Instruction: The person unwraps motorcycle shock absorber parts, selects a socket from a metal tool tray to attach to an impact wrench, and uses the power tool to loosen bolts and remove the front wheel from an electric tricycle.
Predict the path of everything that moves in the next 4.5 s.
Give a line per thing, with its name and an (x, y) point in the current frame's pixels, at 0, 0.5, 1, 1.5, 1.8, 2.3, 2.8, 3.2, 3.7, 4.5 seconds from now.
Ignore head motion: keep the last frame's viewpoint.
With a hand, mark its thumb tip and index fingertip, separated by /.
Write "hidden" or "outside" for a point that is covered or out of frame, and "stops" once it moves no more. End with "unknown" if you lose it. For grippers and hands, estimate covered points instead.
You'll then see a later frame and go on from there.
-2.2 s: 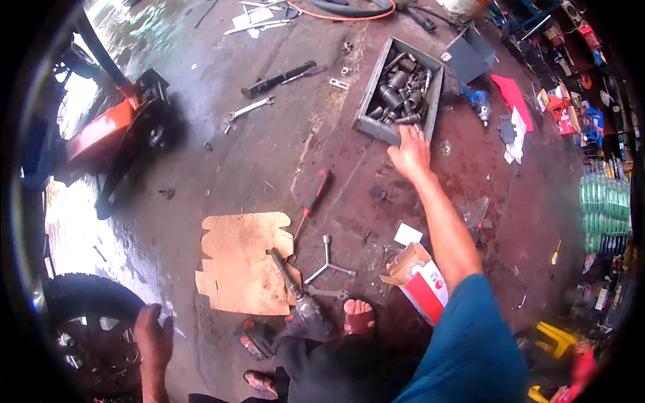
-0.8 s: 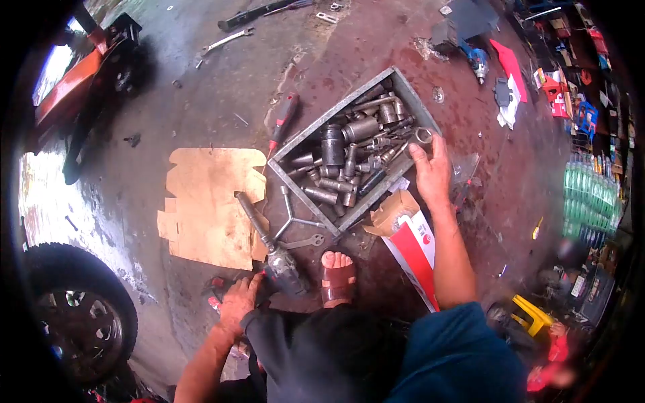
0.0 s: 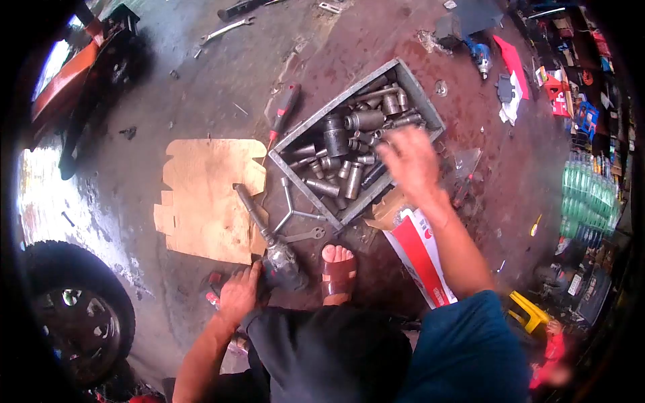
silver deep socket: (322, 187) (366, 165) (363, 167) (228, 229) (131, 352) (108, 395) (103, 391) (103, 393) (154, 309) (252, 255)
left hand: (268, 297)/(256, 262) (269, 295)/(256, 261) (271, 295)/(256, 262) (237, 263)/(201, 237) (139, 353)/(131, 349) (106, 389)/(106, 385) (104, 385)/(104, 383) (102, 387)/(102, 382) (148, 331)/(140, 319) (257, 276)/(243, 250)
right hand: (382, 152)/(387, 136) (376, 175)/(377, 157) (364, 180)/(371, 159) (217, 230)/(208, 200) (126, 307)/(114, 281) (173, 249)/(173, 228) (195, 245)/(195, 230) (187, 254)/(186, 240) (187, 264)/(188, 252) (256, 248)/(256, 248)

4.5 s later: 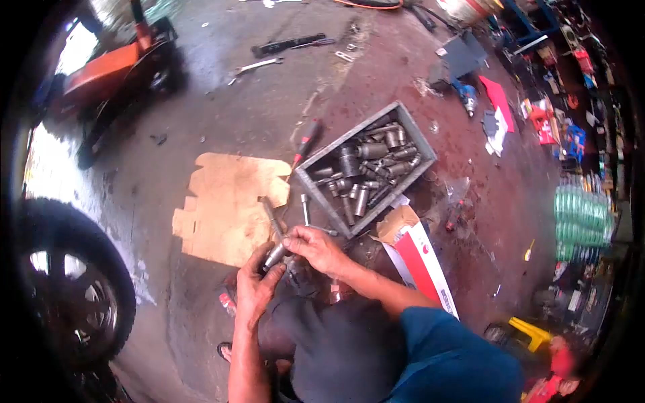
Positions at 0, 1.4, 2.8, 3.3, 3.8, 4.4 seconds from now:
silver deep socket: (276, 254) (406, 156) stops
long black impact socket: (379, 195) hidden (347, 200) (307, 219) (304, 224) (300, 226)
left hand: (286, 264)/(274, 243) (289, 240)/(283, 230) (321, 239)/(307, 214) (295, 240)/(286, 221) (284, 240)/(282, 220) (277, 234)/(280, 218)
right hand: (287, 239)/(285, 243) (385, 190)/(394, 185) (363, 197)/(360, 170) (322, 217)/(322, 201) (317, 225)/(312, 215) (311, 229)/(305, 226)

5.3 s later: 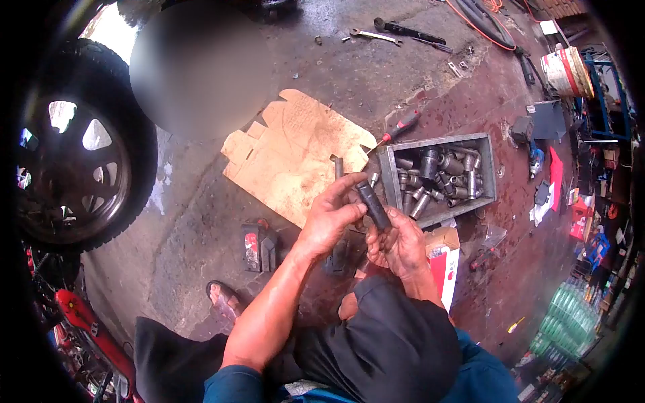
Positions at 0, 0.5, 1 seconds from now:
left hand: (366, 209)/(363, 178) (368, 205)/(367, 179) (369, 212)/(367, 191)
right hand: (396, 209)/(373, 214) (392, 212)/(370, 219) (383, 225)/(376, 218)

